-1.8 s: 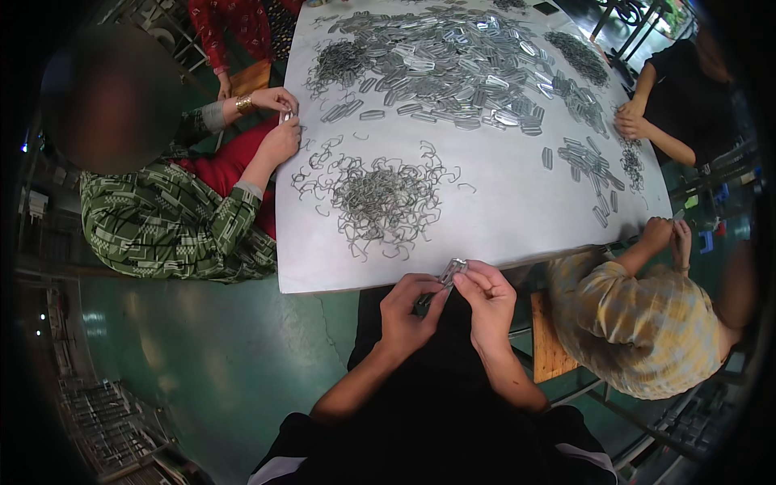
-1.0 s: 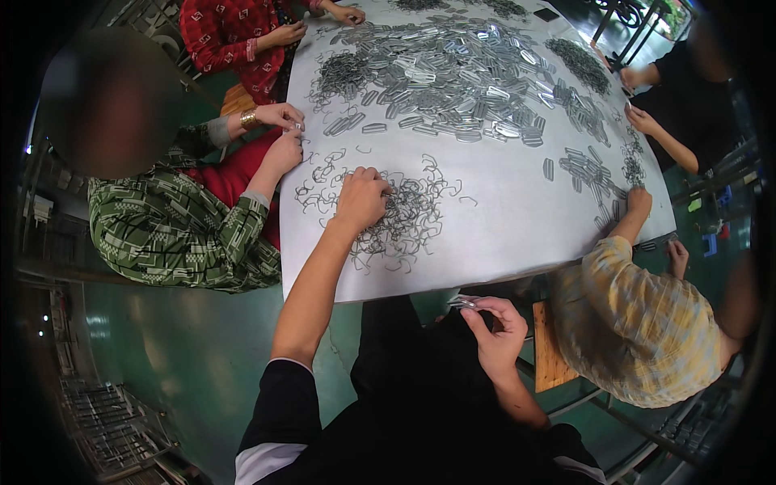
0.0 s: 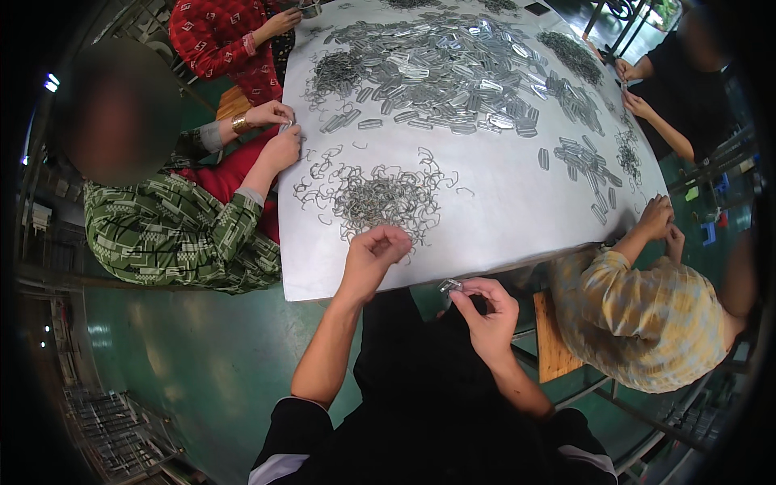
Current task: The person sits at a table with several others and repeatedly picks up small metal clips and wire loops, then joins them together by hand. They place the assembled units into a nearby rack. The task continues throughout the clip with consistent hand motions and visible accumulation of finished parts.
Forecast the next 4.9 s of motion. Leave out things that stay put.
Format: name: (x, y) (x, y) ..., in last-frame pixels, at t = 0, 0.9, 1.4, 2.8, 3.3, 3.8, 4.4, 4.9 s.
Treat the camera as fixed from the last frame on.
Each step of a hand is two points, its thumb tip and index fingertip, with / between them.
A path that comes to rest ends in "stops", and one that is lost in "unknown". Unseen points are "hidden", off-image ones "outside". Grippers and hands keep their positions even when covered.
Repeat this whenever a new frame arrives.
chain of linked metal clips: (450, 289) (448, 287) (453, 286) (437, 263) (428, 273) (438, 273) (441, 281) (449, 270)
slotted oval metal clip: hidden hidden hidden (463, 117) (470, 130) (471, 146) (467, 190) (447, 236)
curved wire loop: hidden hidden (382, 209) (430, 253) hidden hidden hidden hidden
left hand: (407, 245)/(408, 242) (373, 212)/(369, 208) (380, 213)/(376, 214) (428, 263)/(424, 256) (415, 287)/(410, 284) (428, 292)/(425, 289) (436, 293)/(432, 287) (452, 287)/(444, 280)
right hand: (454, 293)/(460, 283) (455, 290)/(461, 281) (459, 290)/(467, 280) (436, 271)/(443, 256) (464, 138)/(468, 127) (474, 159)/(480, 150) (473, 199)/(476, 182) (463, 267)/(469, 243)

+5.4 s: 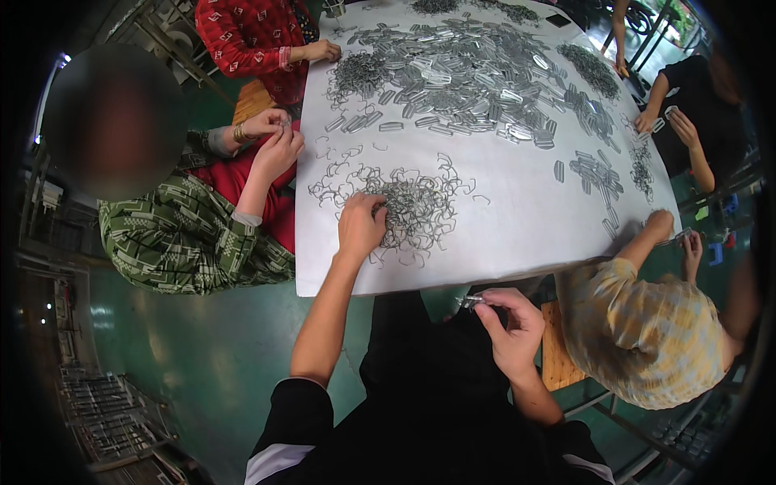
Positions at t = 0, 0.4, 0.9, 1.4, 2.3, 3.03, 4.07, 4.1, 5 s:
chain of linked metal clips: (467, 303) (469, 303) (462, 305) (458, 308) (453, 313) (482, 333) (468, 312) (463, 312) (478, 302)
slotted oval metal clip: (559, 171) (559, 171) (559, 171) (559, 171) (559, 171) (529, 224) (479, 306) (477, 308) (486, 298)
curved wire loop: hidden hidden (373, 205) (435, 288) hidden hidden hidden hidden hidden
left hand: (383, 210)/(382, 201) (386, 195)/(389, 193) (377, 209)/(374, 206) (419, 288)/(421, 282) (448, 335)/(443, 331) (477, 341)/(474, 336) (456, 320)/(455, 310) (451, 316)/(451, 306) (402, 180)/(404, 174)
right hand: (478, 307)/(484, 297) (480, 307)/(484, 297) (474, 308)/(478, 298) (466, 311)/(469, 299) (538, 176)/(549, 173) (528, 227)/(532, 216) (485, 310)/(487, 292) (484, 310)/(487, 293) (492, 302)/(490, 284)

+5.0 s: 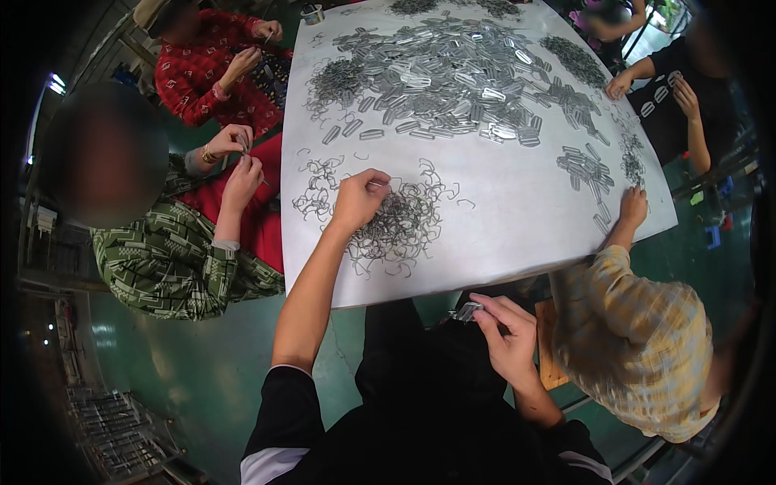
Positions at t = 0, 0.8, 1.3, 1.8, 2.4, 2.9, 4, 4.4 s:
chain of linked metal clips: (463, 313) (450, 318) (452, 321) (444, 320) (455, 325) (451, 327) (466, 324) (452, 322)
slotted oval metal clip: (469, 310) (455, 316) (457, 319) (450, 318) (461, 323) (459, 328) (471, 326) (458, 321)
curved wire loop: hidden hidden hidden hidden hidden hidden (416, 226) (445, 318)
left hand: (384, 190)/(386, 184) (390, 201)/(390, 199) (377, 199)/(372, 197) (383, 193)/(381, 190) (394, 184)/(393, 182) (391, 185)/(388, 185) (411, 218)/(412, 213) (439, 333)/(439, 325)
right hand: (477, 312)/(474, 295) (464, 323)/(460, 306) (463, 325)/(459, 308) (458, 327)/(453, 308) (465, 330)/(460, 312) (464, 333)/(460, 316) (482, 320)/(482, 303) (464, 327)/(466, 312)

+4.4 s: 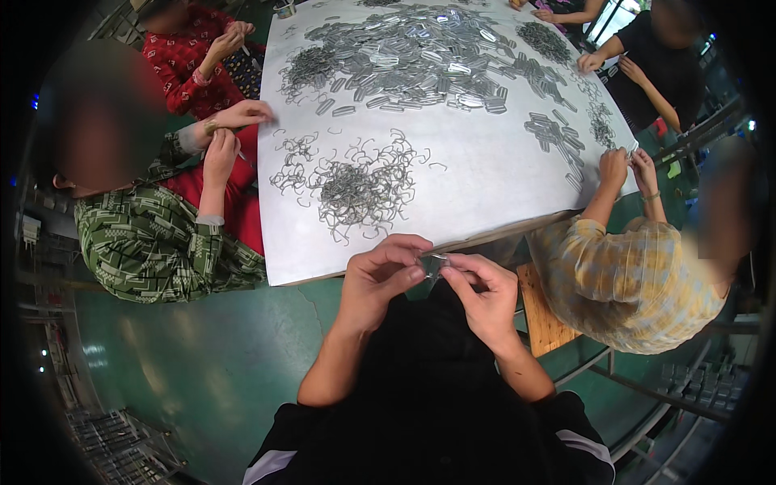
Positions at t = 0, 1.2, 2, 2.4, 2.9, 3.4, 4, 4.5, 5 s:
slotted oval metal clip: hidden (480, 106) (454, 235) (441, 261) (436, 270) (439, 260) (441, 248) (432, 260) hidden
left hand: (421, 275)/(420, 266) (428, 288)/(422, 283) (433, 282)/(429, 277) (434, 282)/(427, 275) (376, 208)/(374, 205) (382, 148)/(378, 147) (413, 256)/(410, 248) (422, 265)/(420, 259) (435, 293)/(430, 290)
right hand: (446, 272)/(446, 257) (472, 113)/(476, 99) (454, 244)/(453, 233) (442, 270)/(441, 259) (443, 279)/(431, 259) (443, 271)/(435, 251) (444, 260)/(449, 248) (440, 266)/(443, 255) (479, 121)/(483, 108)

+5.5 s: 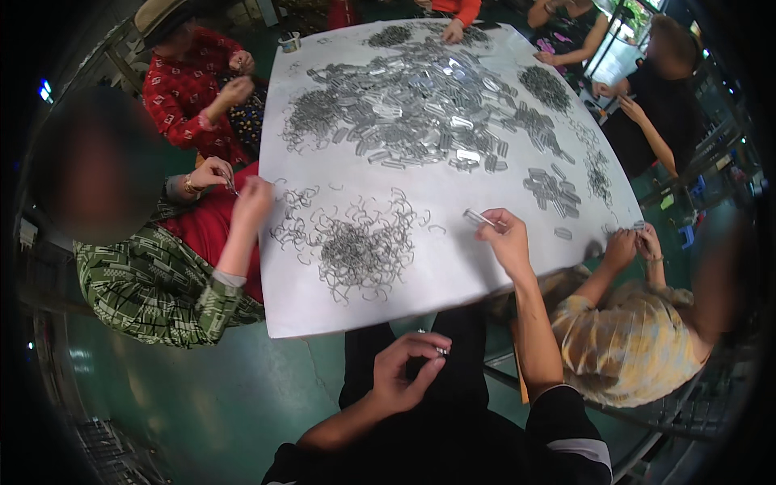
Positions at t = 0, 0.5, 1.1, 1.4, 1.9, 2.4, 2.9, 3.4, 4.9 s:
chain of linked metal clips: (438, 348) (440, 335) (432, 344) (434, 332) (429, 333) (433, 343) (434, 337) (434, 345) (435, 356)
slotted oval metal clip: (480, 219) (449, 327) (448, 343) (446, 335) (440, 340) (440, 345) (440, 344) (440, 350) (444, 360)
left hand: (438, 360)/(434, 356) (435, 350)/(430, 344) (376, 283)/(370, 273) (348, 223)/(347, 221) (348, 211)/(345, 210) (361, 218)/(361, 214) (380, 225)/(382, 222) (381, 217)/(378, 215) (403, 218)/(397, 217)
right hand: (481, 227)/(479, 218) (450, 330)/(445, 316) (447, 350)/(445, 329) (448, 344)/(446, 326) (445, 348)/(441, 331) (444, 352)/(440, 338) (444, 354)/(440, 338) (443, 358)/(439, 342) (445, 368)/(442, 352)

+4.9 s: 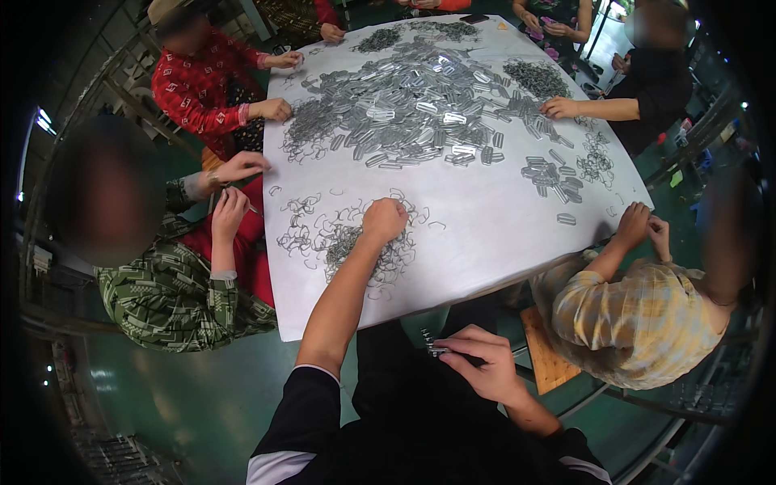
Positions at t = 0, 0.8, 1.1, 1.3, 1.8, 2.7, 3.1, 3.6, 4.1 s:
chain of linked metal clips: (432, 346) (432, 341) (425, 343) (424, 337) (410, 339) (416, 336) (434, 328) (437, 340) (428, 328)
slotted oval metal clip: (440, 349) (440, 333) (430, 342) (429, 338) hidden hidden hidden hidden hidden
slotted oval metal clip: hidden hidden hidden hidden hidden (462, 231) (439, 318) (441, 336) (439, 331)
left hand: (405, 216)/(399, 216) (409, 340)/(407, 334) (419, 357)/(416, 350) (424, 349)/(418, 342) (415, 358)/(405, 356) (419, 343)/(413, 341) (432, 345)/(429, 339) (434, 353)/(425, 340) (393, 234)/(391, 232)
right hand: (442, 357)/(437, 341) (442, 344)/(443, 329) (433, 350)/(436, 337) (429, 348)/(431, 338) (449, 267)/(445, 260) (462, 231)/(459, 225) (442, 324)/(436, 314) (442, 343)/(445, 331) (442, 337)/(444, 328)

